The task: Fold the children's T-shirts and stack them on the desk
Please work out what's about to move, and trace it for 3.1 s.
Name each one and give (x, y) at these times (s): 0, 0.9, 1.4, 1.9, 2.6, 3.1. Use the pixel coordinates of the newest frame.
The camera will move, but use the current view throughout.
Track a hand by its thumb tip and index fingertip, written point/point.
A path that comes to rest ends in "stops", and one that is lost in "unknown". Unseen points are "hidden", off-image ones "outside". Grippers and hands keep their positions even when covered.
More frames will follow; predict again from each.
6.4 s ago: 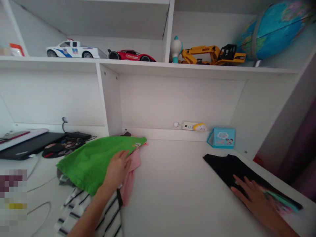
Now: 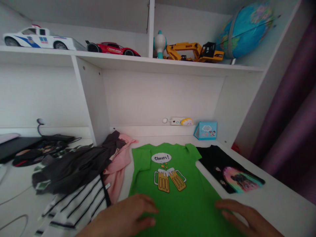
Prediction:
black T-shirt with cartoon girl print: (230, 169) (230, 169) (227, 170) (234, 170) (239, 170) (239, 170)
green T-shirt with beer mug print: (173, 188) (169, 185) (168, 181) (169, 180) (176, 185) (175, 186)
left hand: (156, 222)/(164, 217) (159, 164)/(154, 155) (158, 165)/(152, 154) (159, 165)/(152, 155) (159, 165)/(150, 154) (156, 164)/(147, 153)

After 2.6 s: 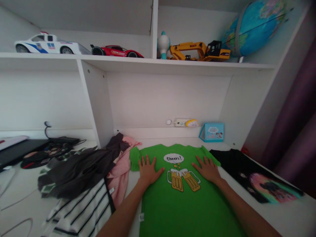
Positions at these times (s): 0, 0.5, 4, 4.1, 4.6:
right hand: (193, 164)/(198, 157) (186, 173)/(189, 162) (177, 216)/(172, 216) (178, 177)/(177, 183) (172, 155)/(174, 154)

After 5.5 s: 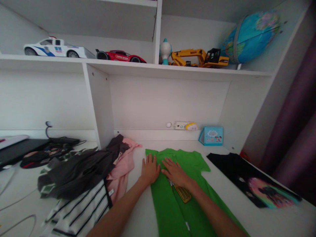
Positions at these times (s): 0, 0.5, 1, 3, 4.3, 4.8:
green T-shirt with beer mug print: (184, 192) (185, 193) (182, 191) (171, 196) (172, 199) (173, 205)
left hand: (160, 165)/(155, 156) (165, 163)/(159, 153) (169, 171)/(165, 162) (171, 174)/(166, 163) (162, 164)/(156, 154) unknown
right hand: (162, 171)/(162, 162) (205, 165)/(207, 165) (195, 154)/(197, 153) (200, 203)/(191, 189) (202, 222)/(192, 200) unknown

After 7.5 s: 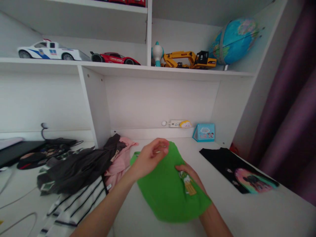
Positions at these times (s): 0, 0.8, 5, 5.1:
green T-shirt with beer mug print: (169, 184) (185, 189) (228, 169) (228, 169)
left hand: (167, 150)/(167, 145) (159, 178)/(158, 168) (110, 163)/(114, 156) (108, 165)/(117, 156)
right hand: (175, 165)/(168, 160) (195, 179)/(190, 168) (201, 171)/(200, 167) (179, 173)/(176, 169)

